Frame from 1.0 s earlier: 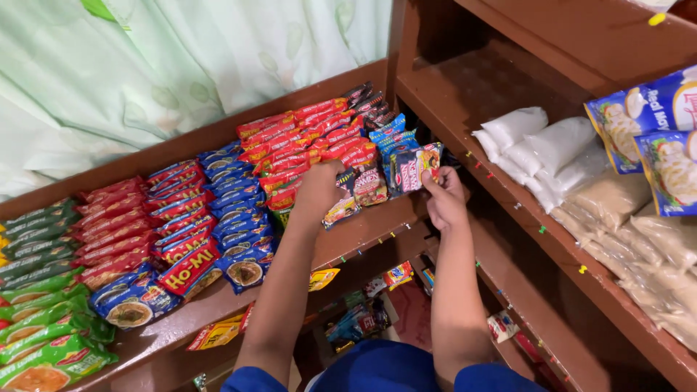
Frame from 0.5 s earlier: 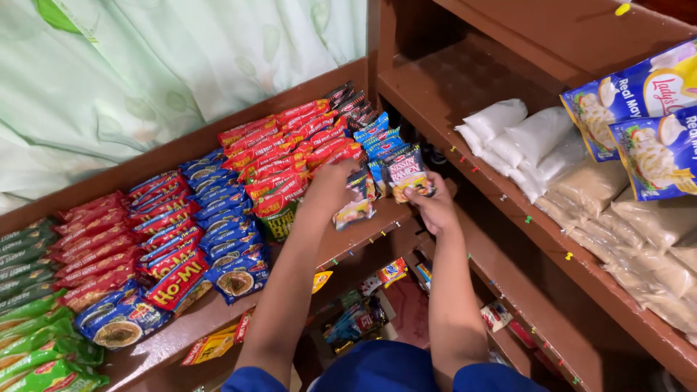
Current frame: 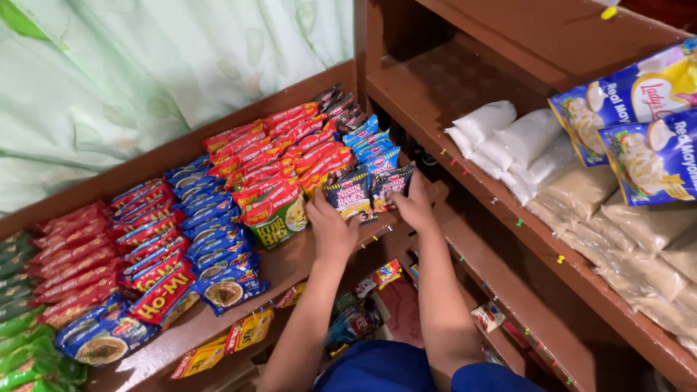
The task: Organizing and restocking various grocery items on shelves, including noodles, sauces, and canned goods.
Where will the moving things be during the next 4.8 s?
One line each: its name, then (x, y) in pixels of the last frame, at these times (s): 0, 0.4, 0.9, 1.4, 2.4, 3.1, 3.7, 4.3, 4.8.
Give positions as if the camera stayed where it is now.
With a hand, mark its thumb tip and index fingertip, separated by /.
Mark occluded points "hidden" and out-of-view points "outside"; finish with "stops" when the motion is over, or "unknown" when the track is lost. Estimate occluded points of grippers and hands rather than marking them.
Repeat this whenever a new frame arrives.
dark Nissin Ramen noodle packet: (351, 196) (354, 198) (359, 200) (361, 219) (367, 205) stops
dark Nissin Ramen noodle packet: (391, 188) (384, 187) (395, 189) (397, 207) (401, 194) stops
left hand: (359, 215)/(317, 188) (361, 218)/(328, 197) (368, 219)/(328, 204) (383, 252)/(340, 231) (367, 346)/(369, 324) outside outside outside outside
right hand: (391, 192)/(411, 162) (385, 180)/(396, 155) (399, 187)/(416, 161) (406, 222)/(440, 194) (406, 355)/(430, 334) outside outside outside outside

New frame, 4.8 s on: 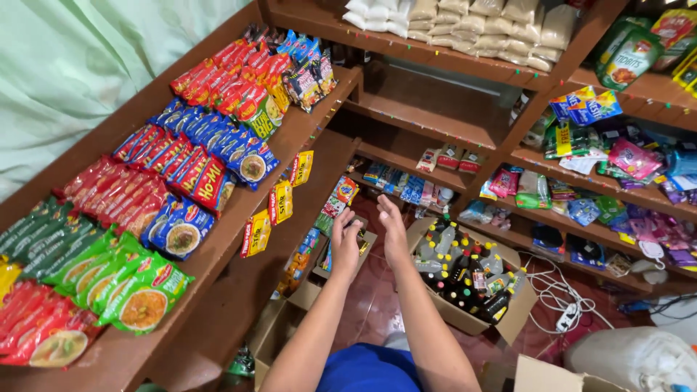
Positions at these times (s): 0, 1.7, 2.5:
left hand: (355, 223)/(348, 208) (343, 137)/(342, 130) (348, 167)/(342, 157)
right hand: (383, 213)/(382, 195) (351, 148)/(351, 140) (349, 158)/(347, 156)

